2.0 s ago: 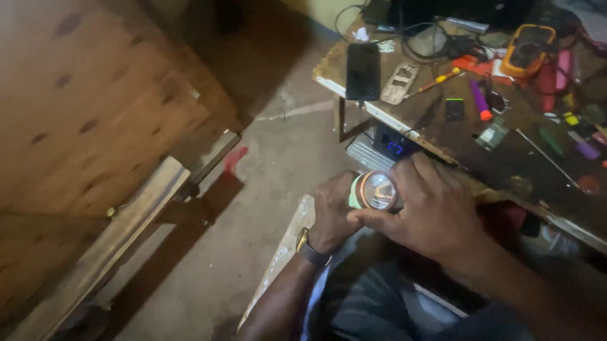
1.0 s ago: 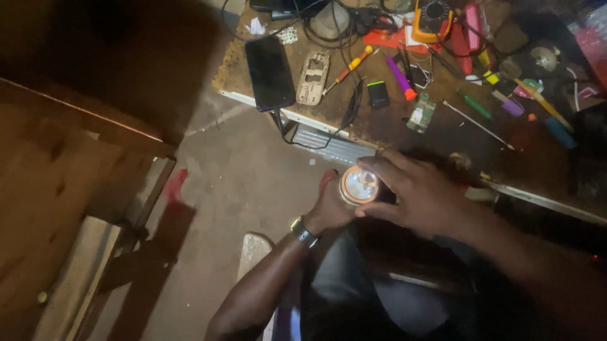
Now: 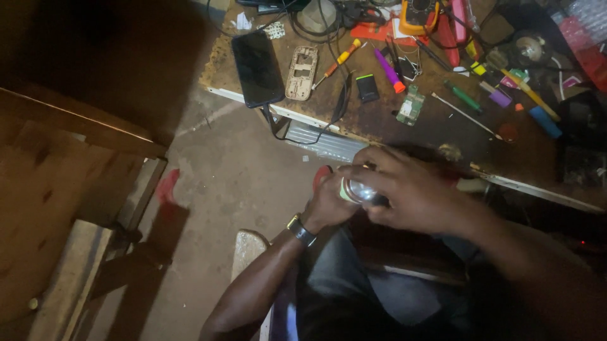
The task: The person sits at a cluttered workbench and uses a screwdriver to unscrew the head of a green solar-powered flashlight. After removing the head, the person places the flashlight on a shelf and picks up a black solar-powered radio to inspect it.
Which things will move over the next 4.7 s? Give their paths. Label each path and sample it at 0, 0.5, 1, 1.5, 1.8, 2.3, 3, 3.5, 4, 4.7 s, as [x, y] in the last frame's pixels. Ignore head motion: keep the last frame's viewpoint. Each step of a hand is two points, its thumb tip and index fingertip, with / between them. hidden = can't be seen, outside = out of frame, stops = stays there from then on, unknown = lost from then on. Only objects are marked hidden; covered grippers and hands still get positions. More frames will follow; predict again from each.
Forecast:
left hand: [373, 196]/[362, 182] [366, 190]/[355, 177] [367, 201]/[352, 176] [355, 205]/[354, 175] [372, 189]/[359, 166] [364, 204]/[350, 177] [370, 184]/[357, 177] [369, 197]/[357, 176] [365, 189]/[359, 179] [361, 184]/[356, 172]
right hand: [359, 208]/[343, 177] [359, 199]/[346, 159] [356, 200]/[352, 158] [344, 208]/[350, 160] [359, 209]/[342, 183] [354, 204]/[354, 168] [367, 204]/[350, 173] [358, 203]/[363, 162] [382, 203]/[357, 183] [369, 204]/[371, 169]

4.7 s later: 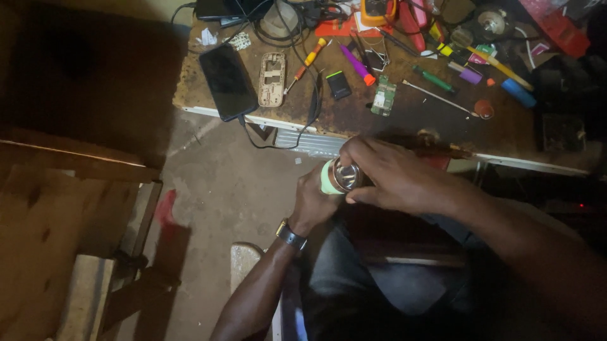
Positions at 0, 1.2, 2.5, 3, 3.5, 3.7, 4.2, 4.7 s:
left hand: [345, 182]/[337, 171] [344, 179]/[333, 178] [350, 182]/[327, 177] [349, 180]/[332, 179] [340, 170]/[327, 175] [338, 176]/[327, 178] [334, 178]/[328, 176] [342, 183]/[332, 178]
right hand: [350, 202]/[347, 167] [348, 202]/[339, 171] [334, 198]/[336, 156] [344, 199]/[335, 157] [349, 194]/[329, 171] [345, 191]/[339, 154] [348, 193]/[335, 154] [334, 174]/[358, 167]

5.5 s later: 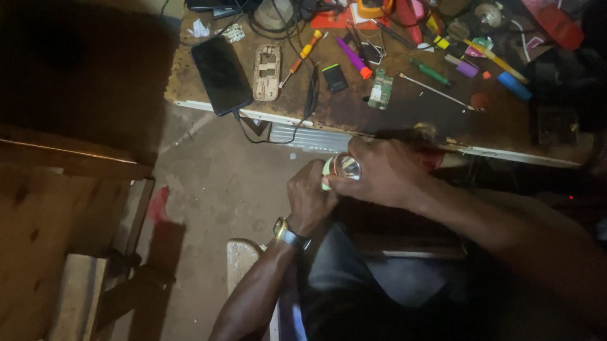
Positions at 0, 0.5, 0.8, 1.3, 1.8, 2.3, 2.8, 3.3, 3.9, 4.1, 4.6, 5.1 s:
green solar flashlight with copper head: [337, 170] [337, 183] [339, 174] [339, 185] [333, 172] [334, 168] [336, 172] [335, 168] [340, 175] [334, 172] stops
left hand: [337, 174]/[325, 177] [350, 187]/[340, 179] [347, 177]/[333, 177] [354, 197]/[350, 188] [342, 176]/[327, 174] [334, 177]/[326, 173] [335, 178]/[329, 168] [328, 180]/[327, 167] [332, 186]/[330, 172] [333, 183]/[332, 167] [331, 182]/[328, 172] [331, 179]/[328, 171]
right hand: [330, 185]/[355, 157] [349, 205]/[330, 159] [335, 192]/[355, 154] [350, 207]/[331, 166] [328, 193]/[341, 158] [332, 175]/[341, 147] [357, 183]/[328, 148] [341, 170]/[327, 142] [337, 164]/[337, 148] [338, 182]/[327, 150] [344, 177]/[337, 144] [350, 173]/[339, 144]

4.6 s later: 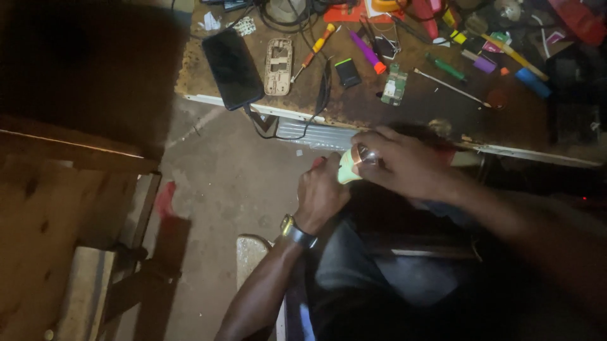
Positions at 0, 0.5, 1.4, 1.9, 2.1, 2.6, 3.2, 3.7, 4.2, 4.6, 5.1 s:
right hand: [356, 173]/[349, 139] [364, 169]/[352, 139] [373, 178]/[353, 139] [372, 174]/[349, 144] [376, 173]/[351, 140] [372, 170]/[351, 140] [374, 175]/[347, 148] [370, 174]/[352, 145] [359, 170]/[355, 141] [354, 165]/[371, 163] [354, 160]/[363, 155]

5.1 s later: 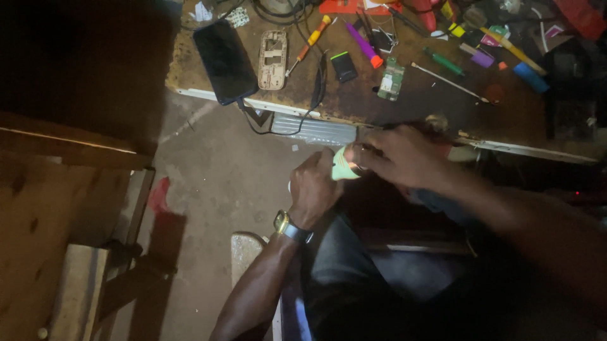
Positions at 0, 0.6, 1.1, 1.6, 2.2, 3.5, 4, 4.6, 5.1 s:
green solar flashlight with copper head: [342, 166] [342, 166] [339, 164] [342, 165] [340, 183] [340, 170] [339, 170] [328, 167] [329, 167]
left hand: [338, 169]/[332, 164] [335, 169]/[333, 163] [337, 169]/[331, 163] [342, 168]/[333, 164] [357, 199]/[351, 185] [347, 173]/[342, 162] [348, 172]/[339, 165] [346, 167]/[340, 164] [315, 159]/[345, 155]
right hand: [350, 157]/[358, 151] [351, 154]/[355, 146] [343, 163]/[360, 144] [336, 170]/[356, 145] [336, 206]/[344, 168] [339, 180]/[354, 151] [339, 173]/[356, 153] [441, 90]/[444, 103] [439, 84]/[444, 84]

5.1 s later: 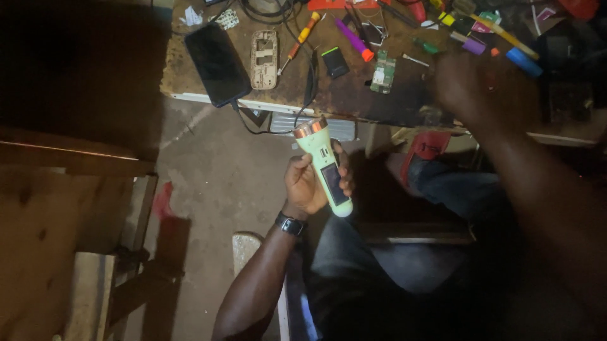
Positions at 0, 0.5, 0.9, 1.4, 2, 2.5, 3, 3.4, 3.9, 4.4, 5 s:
green solar flashlight with copper head: [323, 166] [324, 165] [324, 159] [327, 160] [328, 159] [327, 159] [323, 158] [322, 161] [315, 158] stops
small green screwdriver: [428, 46] [428, 46] [428, 46] [428, 46] [428, 46] [428, 46] [428, 46] [428, 46] [404, 74] [331, 160] [329, 161]
left hand: [309, 158]/[339, 153] [308, 153]/[337, 150] [303, 146]/[327, 146] [305, 145]/[334, 152] [304, 145]/[332, 153] [304, 143]/[333, 149] [304, 146]/[332, 137] [303, 151]/[334, 142] [295, 150]/[325, 139] [294, 150]/[322, 137] [297, 151]/[329, 136]
right hand: [432, 76]/[437, 76] [398, 79]/[400, 85] [326, 143]/[318, 147] [329, 143]/[324, 145] [330, 148]/[322, 144] [330, 150]/[323, 146] [398, 95]/[385, 83] [452, 70]/[458, 71] [397, 82]/[418, 70] [348, 160]/[342, 155] [337, 172]/[351, 166]

